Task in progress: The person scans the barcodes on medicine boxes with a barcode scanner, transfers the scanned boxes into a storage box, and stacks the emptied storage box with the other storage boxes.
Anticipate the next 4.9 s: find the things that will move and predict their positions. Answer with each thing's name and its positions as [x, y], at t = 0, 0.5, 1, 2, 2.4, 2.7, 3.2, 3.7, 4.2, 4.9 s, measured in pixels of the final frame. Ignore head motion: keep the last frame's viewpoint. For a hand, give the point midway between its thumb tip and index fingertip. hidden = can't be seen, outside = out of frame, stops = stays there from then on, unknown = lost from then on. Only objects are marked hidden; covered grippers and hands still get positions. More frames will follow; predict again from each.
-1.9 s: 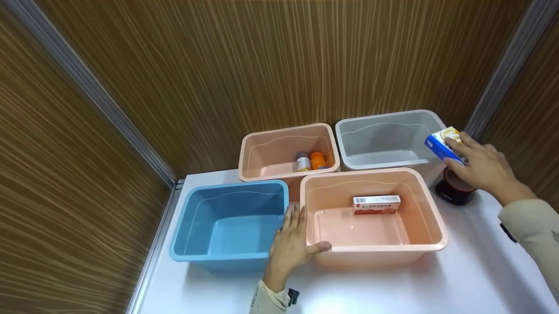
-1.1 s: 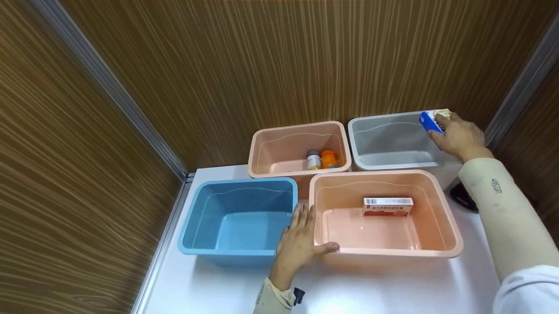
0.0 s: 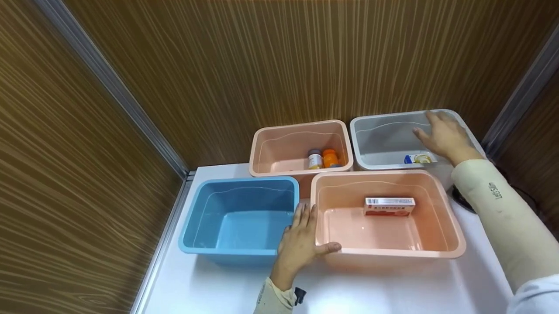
red and white medicine box: [389, 206] [389, 206] [389, 218] [378, 239] [374, 234] [346, 222] [342, 220] [344, 214] [359, 196] [403, 180]
right hand: [423, 117] [373, 180] [373, 203] [350, 215] [367, 232] [345, 227] [341, 231] [345, 218] [358, 204] [403, 190]

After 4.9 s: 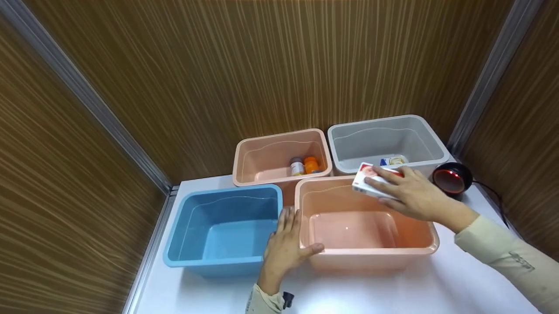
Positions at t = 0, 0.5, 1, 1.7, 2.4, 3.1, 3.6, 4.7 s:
red and white medicine box: [376, 181] [411, 177] [444, 186] [442, 200] [442, 201] [438, 202] [446, 204] [425, 132]
left hand: [315, 224] [315, 224] [315, 225] [321, 225] [325, 234] [327, 226] [325, 224] [322, 222]
right hand: [377, 190] [413, 183] [444, 189] [438, 203] [438, 204] [435, 208] [445, 206] [423, 131]

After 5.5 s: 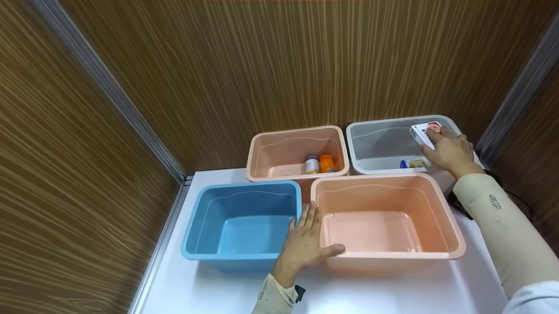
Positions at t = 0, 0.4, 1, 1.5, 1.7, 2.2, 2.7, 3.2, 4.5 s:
red and white medicine box: [429, 134] [431, 130] [420, 161] stops
left hand: [335, 223] [336, 223] [335, 223] [336, 223] [336, 223] [336, 223] [336, 223] [336, 222] [326, 204]
right hand: [427, 134] [429, 129] [430, 132] [435, 140] [434, 144] [429, 161] [428, 183] [429, 209] [442, 202]

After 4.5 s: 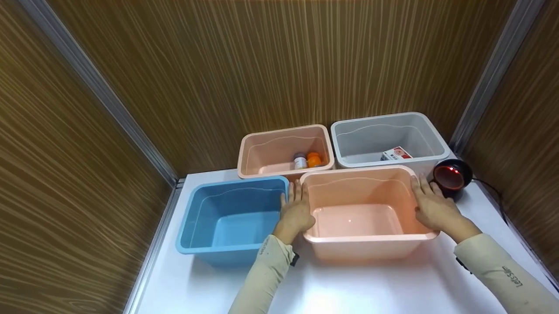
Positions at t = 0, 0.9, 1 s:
peach plastic storage box: [365, 213] [370, 206] [371, 203]
left hand: [313, 197] [306, 187] [304, 185]
right hand: [418, 189] [430, 180] [431, 178]

